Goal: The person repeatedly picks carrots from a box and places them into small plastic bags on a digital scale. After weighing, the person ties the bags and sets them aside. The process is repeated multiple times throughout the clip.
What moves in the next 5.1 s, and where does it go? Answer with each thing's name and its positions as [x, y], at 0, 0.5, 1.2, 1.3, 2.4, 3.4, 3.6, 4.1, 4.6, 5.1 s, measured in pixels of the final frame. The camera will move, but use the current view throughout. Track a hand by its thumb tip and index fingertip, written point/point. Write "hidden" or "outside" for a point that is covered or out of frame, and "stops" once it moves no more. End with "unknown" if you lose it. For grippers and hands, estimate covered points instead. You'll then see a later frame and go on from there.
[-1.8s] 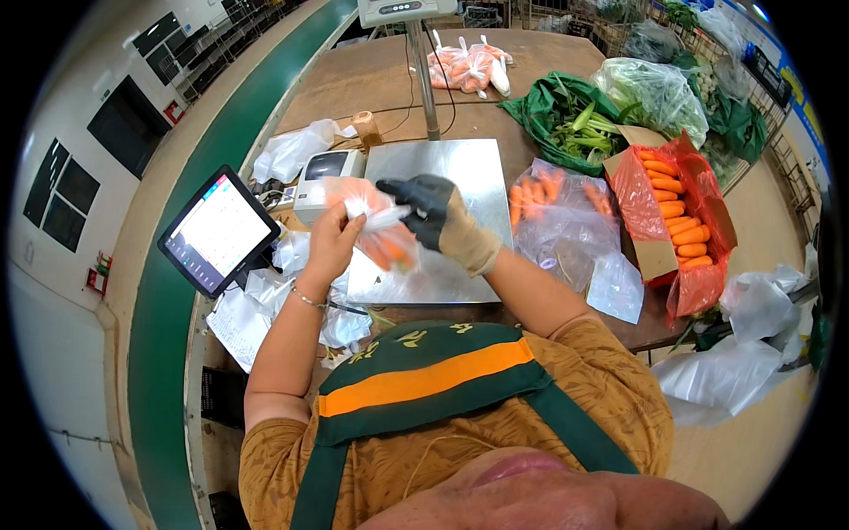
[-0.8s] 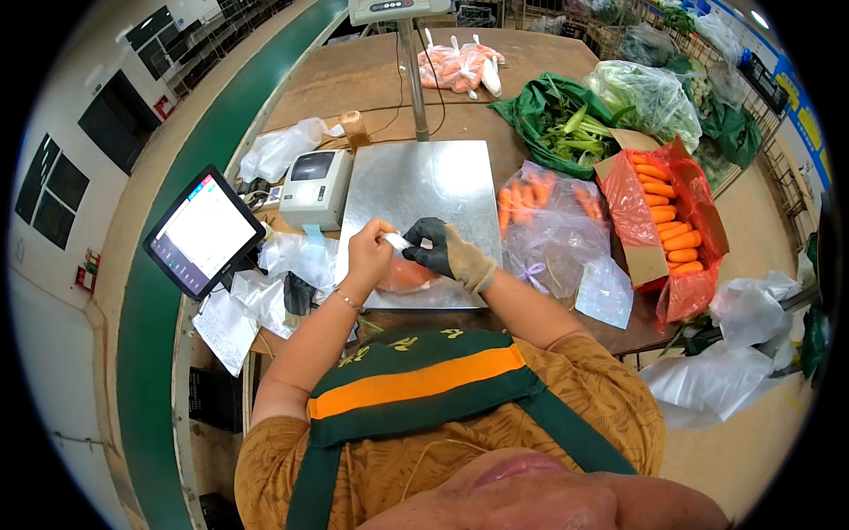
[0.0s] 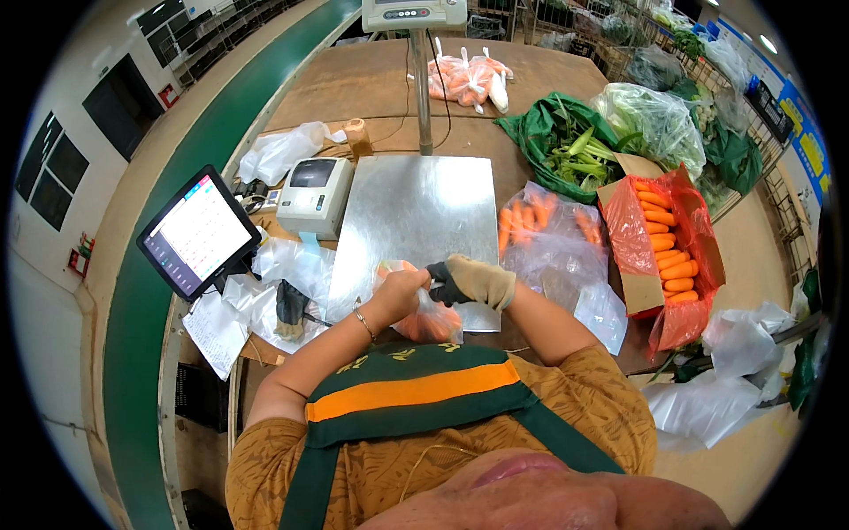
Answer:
small clear bag of carrots: [422, 315] [424, 312] [552, 258] [555, 248] hidden hidden hidden hidden hidden hidden
white plastic bag: hidden hidden hidden hidden hidden hidden hidden hidden [334, 418] [319, 427]
left hand: [416, 287]/[425, 287] [423, 297]/[431, 296] [408, 309]/[417, 302] [402, 311]/[410, 304] [266, 350]/[260, 351] [334, 376]/[332, 377] [324, 399]/[321, 403] [342, 373]/[340, 373] [335, 396]/[328, 400] [304, 404]/[299, 405]
right hand: [437, 293]/[432, 290] [446, 299]/[440, 285] [567, 164]/[563, 187] [559, 153]/[556, 176] [503, 270]/[493, 277] [443, 296]/[442, 301] [447, 296]/[445, 301] [417, 309]/[419, 317] [427, 313]/[424, 322] [435, 313]/[431, 321]

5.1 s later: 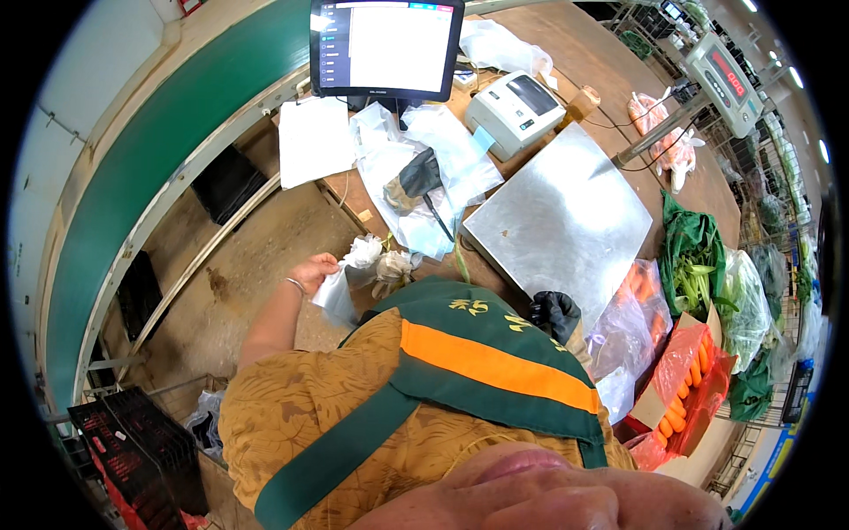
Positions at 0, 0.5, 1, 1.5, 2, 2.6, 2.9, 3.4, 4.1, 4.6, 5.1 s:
white plastic bag: [336, 297] [264, 231] [514, 196] [520, 219] [583, 249] [578, 243] [559, 257] [572, 269] [566, 236] [539, 266] [542, 271]
translucent purple plastic bag: [630, 325] [630, 325] [630, 325] [630, 325] [630, 325] [630, 325] [630, 325] [630, 325] [613, 307] stops
left hand: [339, 267]/[334, 264] [251, 210]/[249, 213] [508, 262]/[510, 256] [523, 275]/[512, 264] [384, 142]/[377, 148] [564, 275]/[559, 263] [516, 226]/[511, 224] [572, 249]/[584, 238] [552, 164]/[551, 168] [507, 245]/[492, 212] [506, 256]/[496, 230]
right hand: [551, 297]/[538, 300] [558, 295]/[547, 296] [525, 241]/[519, 234] [537, 254]/[540, 237] [643, 271]/[638, 257] [577, 270]/[583, 252] [595, 290]/[600, 277] [598, 292]/[600, 283] [628, 326]/[628, 325] [633, 331]/[633, 335] [624, 345]/[621, 343]

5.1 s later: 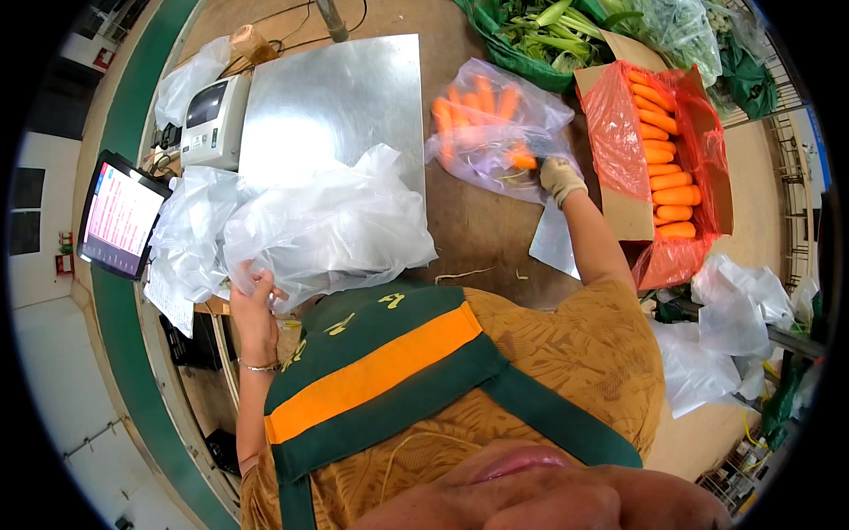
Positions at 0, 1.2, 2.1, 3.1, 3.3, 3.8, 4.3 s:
white plastic bag: [332, 228] [303, 210] [332, 198] [322, 201] [301, 215] [279, 252] [300, 236]
translucent purple plastic bag: [501, 132] [498, 176] [506, 128] [504, 138] [501, 148] [501, 148] [527, 127]
pair of carrots: [521, 159] [318, 189] [303, 230] stops
pair of carrots: hidden hidden hidden [510, 146] [532, 206] [293, 179] [315, 174]
single carrot: hidden hidden hidden [507, 189] [507, 189] [507, 189] [448, 194]
left hand: [268, 272]/[254, 255] [225, 243]/[230, 226] [220, 257]/[215, 225] [221, 269]/[215, 225] [225, 275]/[212, 216] [189, 283]/[196, 222] [208, 270]/[220, 219]
right hand: [549, 163]/[547, 162] [340, 205]/[323, 179] [494, 114]/[506, 115] [524, 168]/[523, 139] [552, 247]/[536, 189] [321, 192]/[296, 155] [517, 173]/[518, 163]

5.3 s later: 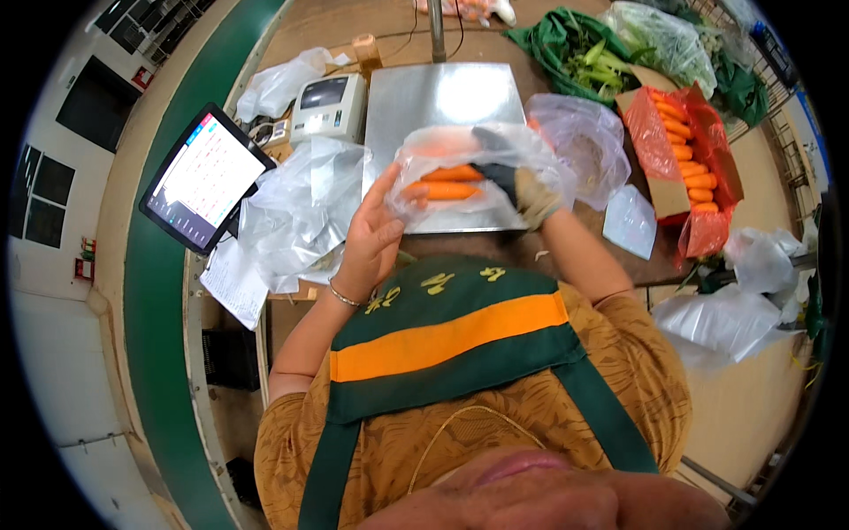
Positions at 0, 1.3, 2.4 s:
white plastic bag: [478, 166] [491, 176] [496, 174]
single carrot: [454, 174] [517, 266] [565, 247]
left hand: [403, 223]/[397, 165] [488, 272]/[512, 244] [497, 267]/[488, 251]
right hand: [481, 163]/[475, 148] [574, 164]/[579, 139] [576, 256]/[560, 229]

